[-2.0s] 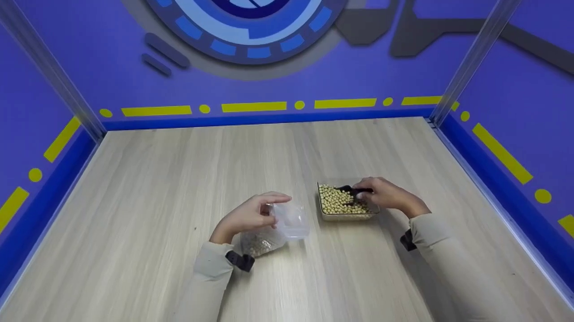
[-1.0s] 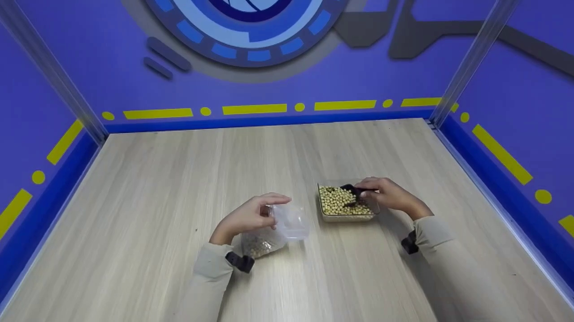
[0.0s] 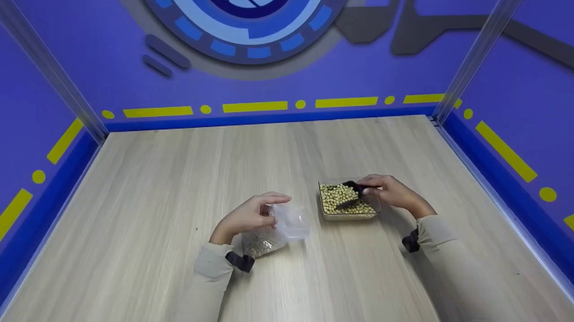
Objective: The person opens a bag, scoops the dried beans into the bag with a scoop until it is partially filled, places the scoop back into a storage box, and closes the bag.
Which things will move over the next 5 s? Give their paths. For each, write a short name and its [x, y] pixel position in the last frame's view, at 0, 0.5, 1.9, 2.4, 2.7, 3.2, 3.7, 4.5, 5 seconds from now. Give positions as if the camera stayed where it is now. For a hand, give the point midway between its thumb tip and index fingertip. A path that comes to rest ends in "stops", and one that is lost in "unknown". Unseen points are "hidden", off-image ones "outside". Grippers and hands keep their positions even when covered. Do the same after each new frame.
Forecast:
black plastic scoop: [348, 192] [348, 193] [348, 191] [347, 188] [349, 184] [341, 184] [324, 191] [312, 202] [311, 203]
right hand: [361, 190] [362, 190] [363, 190] [363, 188] [366, 184] [357, 184] [342, 188] [330, 197] [328, 198]

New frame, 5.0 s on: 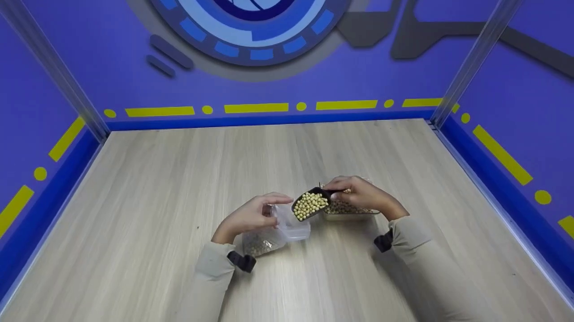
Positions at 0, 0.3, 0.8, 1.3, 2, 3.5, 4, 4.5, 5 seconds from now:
black plastic scoop: [311, 203] [310, 204] [310, 204] [311, 204] [311, 204] [312, 202] [312, 197] [316, 189] [331, 182]
right hand: [329, 198] [329, 197] [329, 198] [329, 197] [330, 197] [329, 193] [330, 189] [335, 184] [349, 179]

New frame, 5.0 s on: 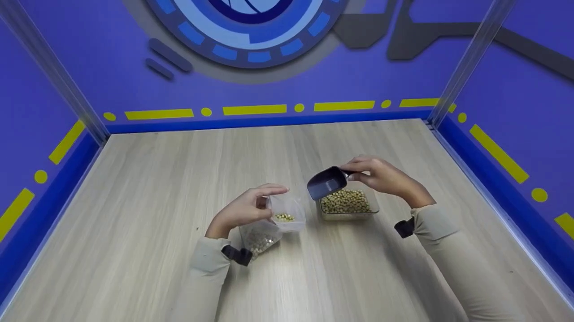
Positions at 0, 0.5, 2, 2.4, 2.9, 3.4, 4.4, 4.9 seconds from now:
black plastic scoop: [328, 182] [348, 179] [368, 189] [367, 193] [365, 193] [362, 194] [358, 194] [353, 195]
right hand: [346, 178] [365, 177] [381, 185] [380, 190] [378, 192] [373, 192] [369, 192] [365, 195]

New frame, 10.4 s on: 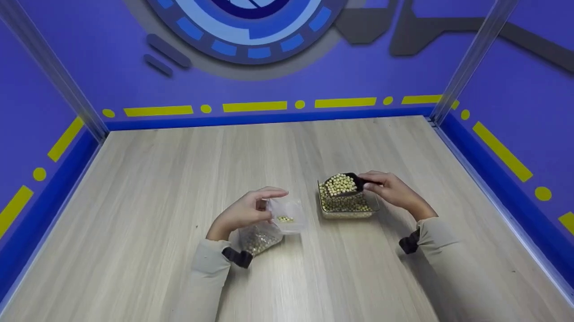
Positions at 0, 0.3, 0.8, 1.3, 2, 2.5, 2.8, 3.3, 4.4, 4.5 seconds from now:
black plastic scoop: [343, 184] [338, 184] [328, 188] [318, 193] [312, 198] stops
right hand: [362, 185] [357, 184] [346, 187] [337, 191] [331, 195] stops

